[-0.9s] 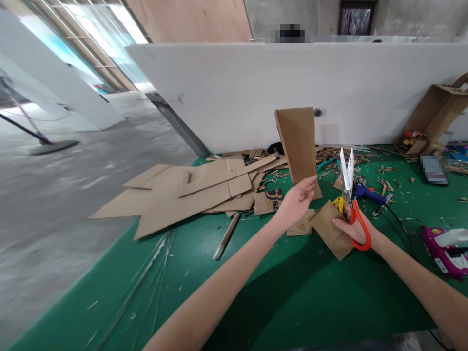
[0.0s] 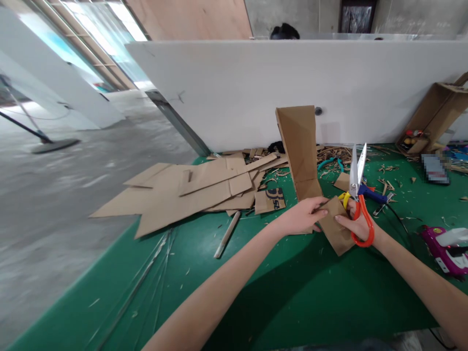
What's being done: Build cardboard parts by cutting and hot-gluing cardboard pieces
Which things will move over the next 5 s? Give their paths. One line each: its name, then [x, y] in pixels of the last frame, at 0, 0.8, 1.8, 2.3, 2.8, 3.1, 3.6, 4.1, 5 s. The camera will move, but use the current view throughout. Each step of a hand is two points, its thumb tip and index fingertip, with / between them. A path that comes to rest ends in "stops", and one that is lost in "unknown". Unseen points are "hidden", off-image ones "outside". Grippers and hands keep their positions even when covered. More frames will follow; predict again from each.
orange and yellow scissors: [356, 197] [351, 199] [342, 209] stops
short cardboard piece: [337, 225] [333, 216] [300, 162] [307, 165] [309, 169] [309, 169] [309, 174] [311, 176] [313, 178]
left hand: [333, 214]/[336, 209] [330, 209]/[327, 208] [291, 169]/[290, 161] [300, 175]/[297, 164] [303, 177]/[301, 167] [303, 179]/[303, 170] [305, 182]/[304, 172] [305, 182]/[305, 173] [310, 184]/[309, 175]
right hand: [334, 217]/[334, 206] [338, 210]/[341, 206] [333, 221]/[332, 212] [332, 219]/[333, 214] [333, 218]/[336, 217] [334, 218]/[340, 224] [333, 221]/[333, 218] [333, 218]/[341, 230] [333, 217]/[336, 229]

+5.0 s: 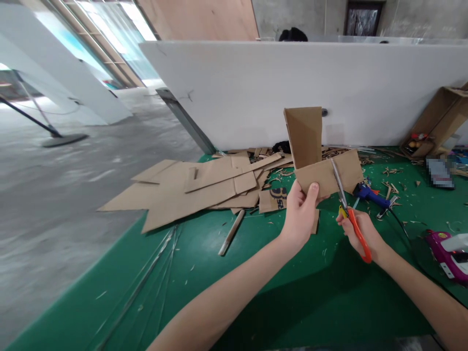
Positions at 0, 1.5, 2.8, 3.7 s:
orange and yellow scissors: [347, 209] hidden [367, 194] [368, 194]
short cardboard piece: [322, 178] [309, 207] [316, 222] [316, 222]
left hand: [318, 183]/[317, 175] [307, 205]/[308, 196] [351, 194]/[345, 178] [349, 178]/[352, 173]

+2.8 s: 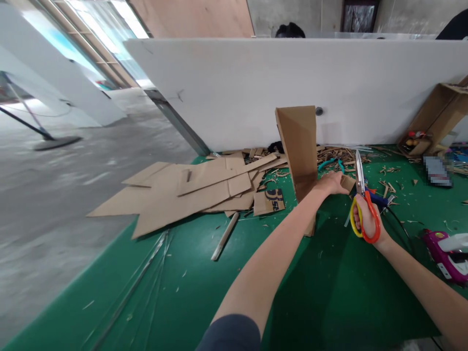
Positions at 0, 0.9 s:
left hand: [347, 195]/[341, 178] [345, 179]/[348, 174]

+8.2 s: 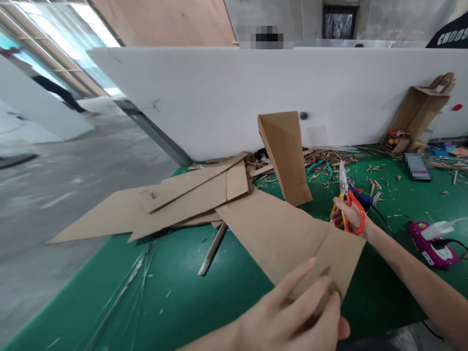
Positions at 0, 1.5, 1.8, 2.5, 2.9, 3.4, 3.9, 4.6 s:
orange and yellow scissors: [347, 199] hidden [343, 199] [331, 212] [329, 213] stops
long creased cardboard sheet: [289, 242] [330, 267] [200, 233] [190, 210] [194, 209] [197, 213] stops
left hand: [329, 328]/[324, 314] [441, 341]/outside [306, 217]/[276, 163] [282, 186]/[244, 139] [288, 188]/[249, 141] [294, 193]/[259, 146] stops

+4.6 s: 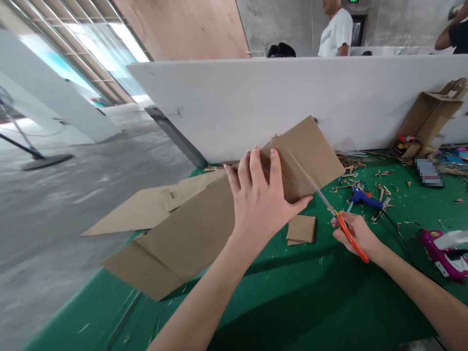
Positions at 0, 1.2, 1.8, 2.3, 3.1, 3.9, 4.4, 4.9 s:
orange and yellow scissors: [338, 216] [340, 216] [339, 217] [341, 217] [341, 218] [372, 193] [347, 212] [351, 206]
long creased cardboard sheet: [222, 213] [227, 213] [228, 209] [229, 214] [234, 214] [186, 214] [288, 222] [317, 234]
left hand: [308, 195]/[276, 150] [312, 196]/[281, 153] [313, 197]/[287, 156] [316, 200]/[292, 159] [312, 207]/[292, 160] [297, 234]/[295, 173] [319, 322]/[376, 291] [338, 332]/[387, 332]
right hand: [330, 232]/[334, 229] [333, 230]/[344, 233] [332, 229]/[343, 233] [333, 230]/[342, 232] [333, 227]/[348, 236] [365, 206]/[351, 207] [351, 237]/[336, 239] [342, 230]/[333, 229]

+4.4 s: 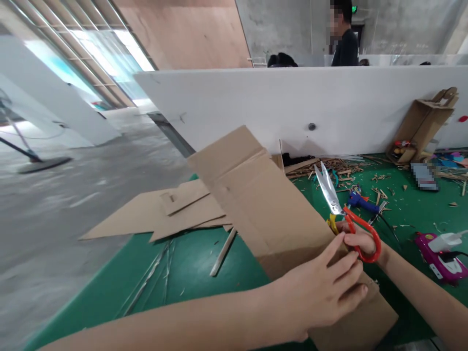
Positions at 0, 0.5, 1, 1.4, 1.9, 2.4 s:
orange and yellow scissors: [342, 214] [346, 209] [360, 199] stops
long creased cardboard sheet: [285, 224] [313, 236] [341, 239] [340, 242] [346, 247] [346, 250]
tall folded cardboard structure: [279, 156] [279, 156] [279, 156] [279, 156] [278, 168] [271, 169]
left hand: [315, 321]/[369, 290] [332, 331]/[379, 330] unknown
right hand: [345, 239]/[332, 241] [338, 232]/[329, 231] [348, 209]/[345, 208] stops

